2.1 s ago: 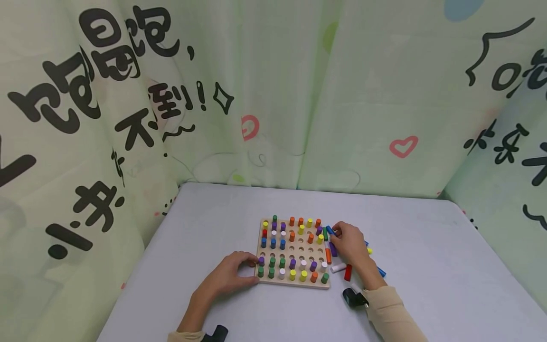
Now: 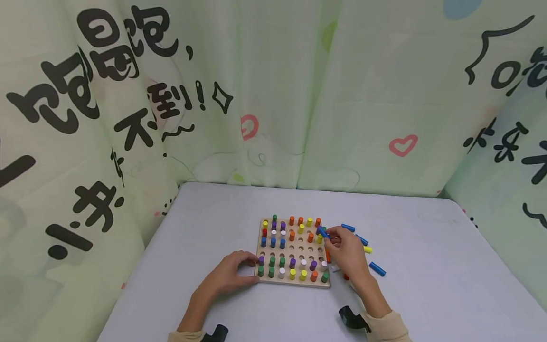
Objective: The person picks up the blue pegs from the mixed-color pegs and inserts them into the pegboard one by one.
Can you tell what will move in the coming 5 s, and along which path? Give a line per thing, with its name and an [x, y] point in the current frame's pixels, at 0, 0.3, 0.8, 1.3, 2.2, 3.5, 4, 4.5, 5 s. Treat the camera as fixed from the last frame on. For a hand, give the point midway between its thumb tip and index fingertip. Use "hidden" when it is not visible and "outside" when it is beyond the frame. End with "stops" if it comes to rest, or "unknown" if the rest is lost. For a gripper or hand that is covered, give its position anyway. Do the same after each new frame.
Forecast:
blue peg: [323, 233] [319, 236] [312, 240] [306, 245] [297, 247] [292, 244] stops
right hand: [331, 236] [327, 239] [321, 243] [314, 247] [307, 247] [303, 240] [311, 246] [319, 251] [333, 251]

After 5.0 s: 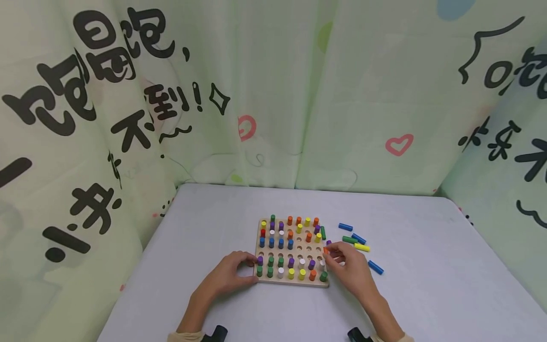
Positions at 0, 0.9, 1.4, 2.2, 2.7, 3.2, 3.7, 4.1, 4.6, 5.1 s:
blue peg: [375, 267] hidden hidden [374, 266] [375, 267] [374, 265] [373, 259] [366, 257] [348, 254] [337, 254]
right hand: [331, 250] [357, 256] [373, 257] [384, 265] [383, 268] [382, 267] [381, 262] [373, 259] [356, 256] [344, 256]

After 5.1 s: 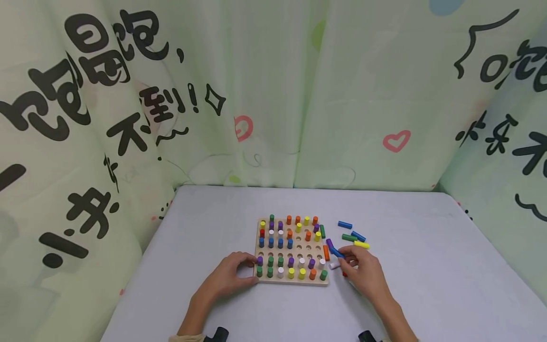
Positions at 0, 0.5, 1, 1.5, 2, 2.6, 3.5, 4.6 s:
blue peg: [337, 253] [328, 251] [319, 248] [312, 247] [305, 248] [302, 246] stops
right hand: [344, 255] [336, 252] [328, 249] [322, 248] [317, 247] [312, 242] [310, 241] [329, 254]

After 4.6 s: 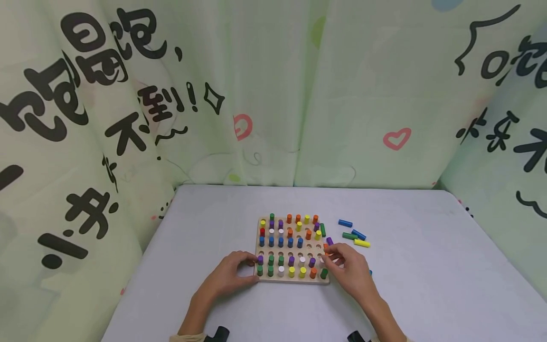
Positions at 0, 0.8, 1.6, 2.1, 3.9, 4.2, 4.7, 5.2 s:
blue peg: [371, 273] [371, 273] [371, 273] [371, 273] [368, 274] [367, 273] [362, 267] [352, 261]
right hand: [329, 253] [346, 259] [366, 262] [372, 268] [375, 272] [375, 271] [368, 264] [357, 258]

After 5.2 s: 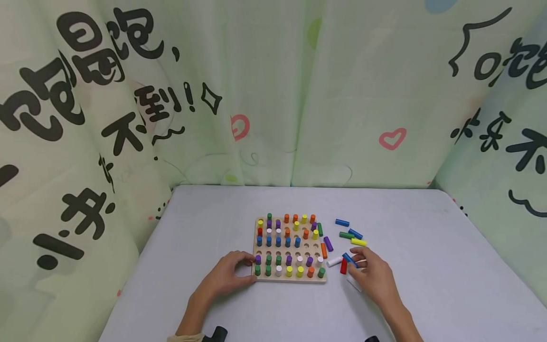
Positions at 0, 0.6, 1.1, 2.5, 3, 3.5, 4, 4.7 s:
blue peg: [350, 259] [335, 253] [326, 248] [310, 245] stops
right hand: [354, 257] [342, 252] [333, 246] [318, 242] [314, 238] [322, 237] [343, 235] [360, 232]

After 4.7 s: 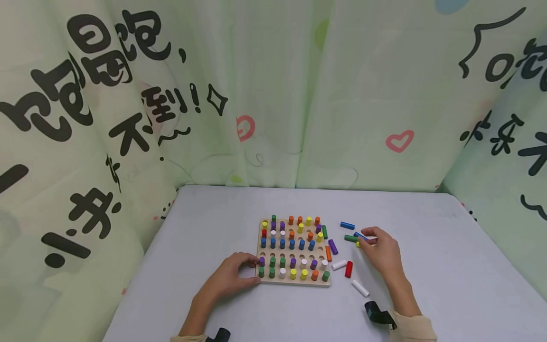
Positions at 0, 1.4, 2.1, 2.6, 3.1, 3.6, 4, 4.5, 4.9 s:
blue peg: [361, 237] [359, 234] [361, 235] [360, 233] [348, 237] [341, 241] [334, 245] [325, 248] [324, 246]
right hand: [365, 235] [369, 236] [369, 237] [367, 236] [356, 239] [349, 243] [343, 247] [336, 247] [332, 243]

